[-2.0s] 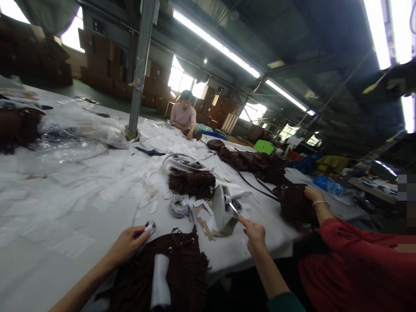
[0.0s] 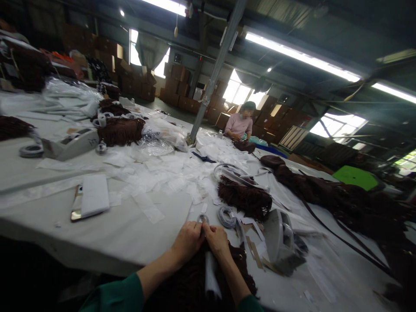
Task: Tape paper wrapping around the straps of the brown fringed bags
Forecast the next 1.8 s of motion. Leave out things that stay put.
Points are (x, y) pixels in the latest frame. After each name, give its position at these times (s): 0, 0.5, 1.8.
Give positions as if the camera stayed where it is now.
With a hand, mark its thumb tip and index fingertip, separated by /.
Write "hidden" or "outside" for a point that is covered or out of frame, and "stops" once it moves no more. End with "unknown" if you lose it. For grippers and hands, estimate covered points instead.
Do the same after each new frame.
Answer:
left hand: (204, 231)/(203, 230) (201, 229)/(202, 230) (194, 211)/(196, 228)
right hand: (203, 219)/(209, 238) (203, 222)/(205, 231) (197, 221)/(198, 216)

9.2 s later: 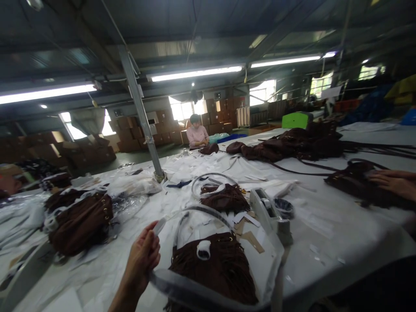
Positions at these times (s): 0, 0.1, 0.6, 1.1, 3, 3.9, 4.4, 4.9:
paper-wrapped bag strap: (195, 293) (186, 298) outside outside hidden hidden outside outside
left hand: (155, 231)/(158, 225) (141, 234)/(151, 224) unknown

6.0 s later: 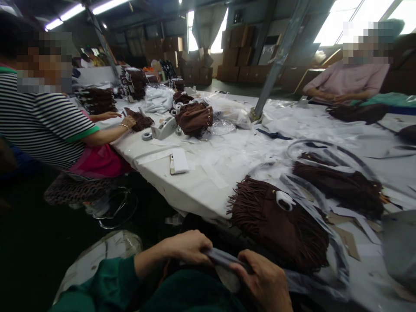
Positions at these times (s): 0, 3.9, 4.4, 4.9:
paper-wrapped bag strap: (224, 258) (249, 264) (242, 276) (239, 279)
left hand: (216, 268)/(205, 260) (255, 251)/(246, 250) (256, 255)/(245, 253) (258, 272)/(248, 264)

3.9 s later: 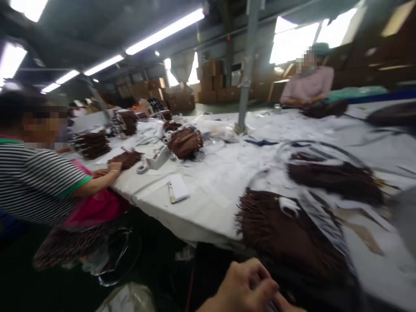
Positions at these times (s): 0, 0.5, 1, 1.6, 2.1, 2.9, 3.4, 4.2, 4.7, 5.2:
paper-wrapped bag strap: (268, 295) outside outside (270, 309) outside outside (278, 304) (256, 246) (273, 255) (285, 254)
left hand: (270, 276)/(261, 278) (272, 281)/(262, 282) (280, 303)/(268, 295) (266, 270)/(268, 272) (288, 300)/(277, 287) (281, 286)/(269, 281) (281, 286)/(265, 270) (242, 211)/(236, 209) (284, 243)/(277, 230) (279, 234)/(271, 224)

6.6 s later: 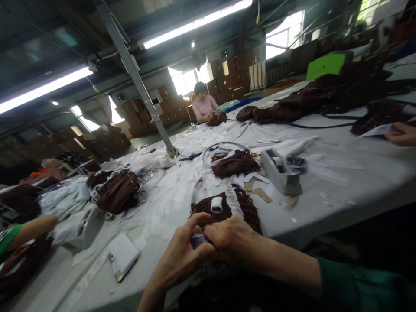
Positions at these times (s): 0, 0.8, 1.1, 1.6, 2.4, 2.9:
paper-wrapped bag strap: (200, 240) (200, 166) (170, 162) (143, 177) (174, 201) (164, 208)
left hand: (213, 235)/(209, 218) (206, 158)/(199, 151) (159, 139)/(161, 145) unknown
right hand: (206, 247)/(210, 237) (199, 175)/(203, 166) (212, 165)/(220, 165) (232, 184)/(231, 186) (183, 182)/(193, 192) (189, 193)/(198, 191)

